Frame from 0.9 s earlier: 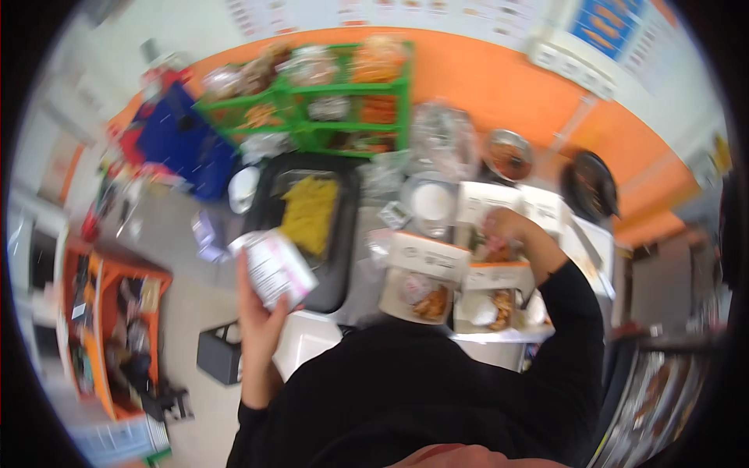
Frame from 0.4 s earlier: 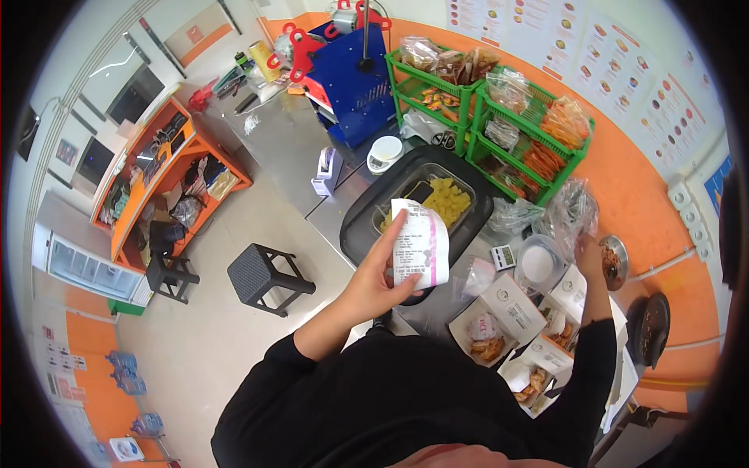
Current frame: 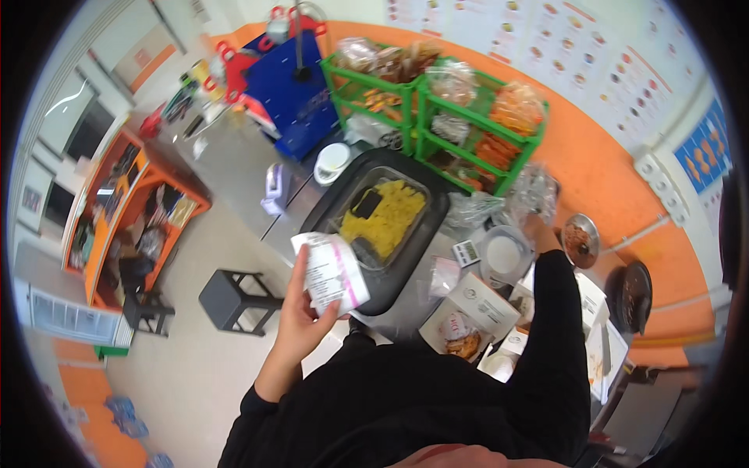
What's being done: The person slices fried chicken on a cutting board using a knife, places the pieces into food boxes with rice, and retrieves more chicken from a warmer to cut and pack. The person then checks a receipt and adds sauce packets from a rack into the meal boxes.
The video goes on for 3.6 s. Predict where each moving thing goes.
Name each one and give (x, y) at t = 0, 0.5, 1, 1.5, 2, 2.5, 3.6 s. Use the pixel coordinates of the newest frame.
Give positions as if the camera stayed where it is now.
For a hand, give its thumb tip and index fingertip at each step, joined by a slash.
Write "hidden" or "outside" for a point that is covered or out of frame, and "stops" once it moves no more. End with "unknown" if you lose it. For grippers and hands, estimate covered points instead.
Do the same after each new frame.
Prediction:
white and pink paper receipt: (332, 274) (347, 263) (335, 266) (323, 270) (377, 241) (381, 248) (252, 275)
clear packet of green sauce: hidden hidden hidden (556, 210) (525, 383) hidden hidden
left hand: (338, 303)/(303, 246) (358, 301)/(323, 236) unknown
right hand: (521, 223)/(525, 222) (533, 231)/(534, 229) (534, 230)/(533, 224) (570, 209)/(569, 215) (540, 378)/(546, 370) (488, 361)/(494, 356) (472, 153)/(478, 151)

